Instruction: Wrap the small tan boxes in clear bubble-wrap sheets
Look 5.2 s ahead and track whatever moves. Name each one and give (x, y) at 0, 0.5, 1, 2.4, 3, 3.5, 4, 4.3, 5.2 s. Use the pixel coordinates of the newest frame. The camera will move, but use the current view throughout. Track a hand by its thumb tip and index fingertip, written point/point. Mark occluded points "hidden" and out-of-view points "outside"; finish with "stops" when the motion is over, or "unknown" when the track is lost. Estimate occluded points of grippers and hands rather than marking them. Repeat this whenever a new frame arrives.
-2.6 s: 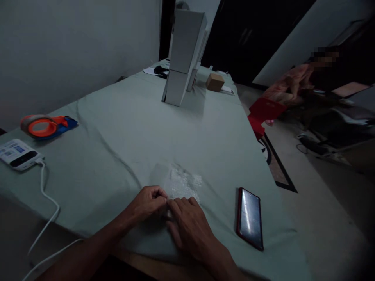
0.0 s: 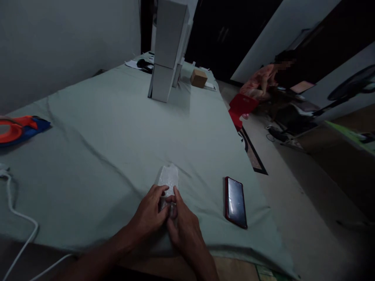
clear bubble-wrap sheet: (170, 183) (170, 180) (172, 189) (169, 215) (168, 196) (169, 191) (168, 193) stops
left hand: (165, 204)/(171, 189) (165, 208)/(174, 189) (166, 208)/(172, 197) (161, 209)/(167, 205) (167, 204)/(170, 183) (168, 201)/(166, 177) (167, 198)/(165, 175) (166, 197)/(166, 175) (164, 193)/(164, 175)
right hand: (171, 217)/(176, 187) (175, 210)/(176, 183) (179, 183)/(181, 174) (180, 224)/(170, 209) (173, 192)/(168, 194) (170, 201)/(169, 189) (172, 184)/(170, 182) (169, 183)/(167, 188) (170, 189)/(165, 187)

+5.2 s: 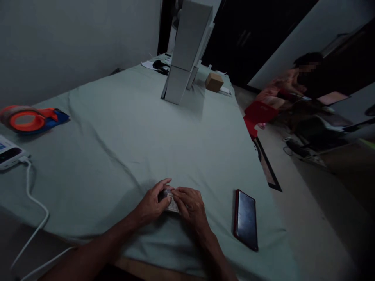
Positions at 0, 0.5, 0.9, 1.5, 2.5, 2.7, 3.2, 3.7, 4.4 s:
right hand: (176, 196)/(171, 192) (176, 205)/(173, 194) (175, 206)/(172, 197) (175, 205)/(171, 198) (176, 204)/(169, 196) (184, 203)/(179, 197) (175, 207)/(177, 187) (183, 204)/(183, 190) (181, 185)/(182, 177)

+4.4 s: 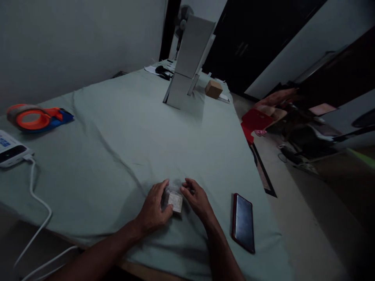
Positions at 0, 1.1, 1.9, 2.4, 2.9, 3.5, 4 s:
clear bubble-wrap sheet: (175, 198) (176, 197) (178, 194) (173, 201) (175, 196) (169, 198) (184, 196)
left hand: (169, 205)/(170, 181) (168, 198)/(173, 187) (166, 185)/(164, 173) (163, 186)/(163, 182) (173, 198)/(165, 173) (154, 178)/(158, 179) (165, 198)/(181, 182)
right hand: (182, 187)/(183, 179) (194, 170)/(192, 169) (196, 181)/(191, 184) (187, 187)/(183, 183) (186, 188)/(179, 189) (194, 184)/(191, 185) (197, 184)/(198, 179)

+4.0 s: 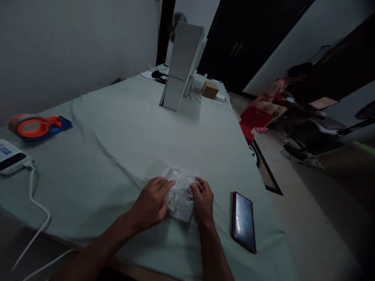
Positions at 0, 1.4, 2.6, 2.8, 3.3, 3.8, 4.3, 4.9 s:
clear bubble-wrap sheet: (180, 195) (174, 189) (170, 195) (171, 190) (170, 200) (168, 189) (166, 199) (161, 195)
small tan box with printed label: hidden (165, 200) (165, 198) (168, 198) (209, 195) (208, 199) (208, 199) (205, 196)
left hand: (160, 198)/(175, 181) (158, 203)/(162, 204) (152, 213)/(160, 198) (160, 218)/(164, 184) (168, 235)/(168, 195) (167, 232)/(166, 192) (162, 224)/(163, 193) (173, 244)/(175, 203)
right hand: (193, 182)/(194, 178) (190, 179)/(191, 172) (179, 217)/(175, 204) (175, 208)/(170, 185) (199, 197)/(207, 192) (176, 206)/(169, 195) (175, 209)/(176, 195) (204, 201)/(209, 188)

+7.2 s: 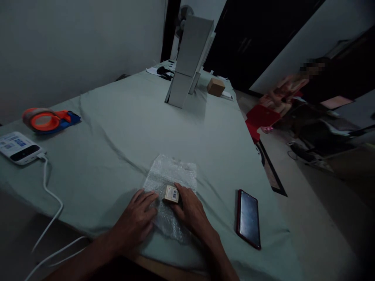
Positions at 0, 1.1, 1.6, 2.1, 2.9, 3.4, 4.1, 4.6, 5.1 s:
clear bubble-wrap sheet: (168, 187) (174, 177) (174, 177) (175, 181) (169, 180) (165, 179) (178, 178) (184, 189) (183, 190)
left hand: (148, 217)/(157, 215) (167, 193)/(168, 193) (169, 191)/(169, 192) (168, 191)/(169, 193) (153, 188)/(156, 179) (150, 190)/(146, 180) (166, 193)/(169, 192) (168, 201)/(175, 201) (170, 205)/(180, 201)
right hand: (175, 203)/(173, 184) (182, 195)/(183, 197) (181, 195)/(183, 200) (185, 195)/(184, 190) (170, 200)/(166, 194) (170, 198)/(165, 194) (174, 207)/(168, 190) (193, 204)/(197, 191) (188, 200)/(197, 185)

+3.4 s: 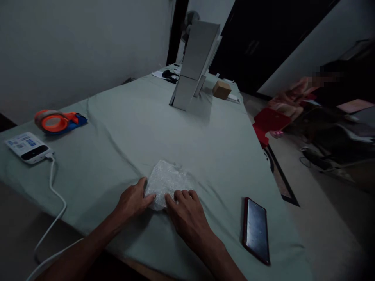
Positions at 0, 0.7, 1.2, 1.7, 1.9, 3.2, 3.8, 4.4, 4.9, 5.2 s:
clear bubble-wrap sheet: (167, 183) (179, 183) (185, 195) (184, 195) (182, 193) (177, 190) (177, 188) (178, 192) (176, 198) (175, 209)
left hand: (152, 194)/(148, 184) (168, 198)/(171, 197) (170, 207)/(177, 207) (171, 211)/(182, 208) (172, 210)/(181, 207) (171, 206)/(176, 187) (172, 207)/(182, 204) (171, 205)/(180, 200) (168, 202)/(169, 180) (170, 205)/(173, 201)
right hand: (172, 204)/(167, 199) (176, 213)/(170, 195) (195, 212)/(200, 197) (191, 207)/(200, 191) (188, 205)/(196, 191) (191, 199)/(190, 183) (192, 189)/(193, 181) (181, 181)/(180, 181) (180, 198)/(178, 198) (182, 215)/(176, 207)

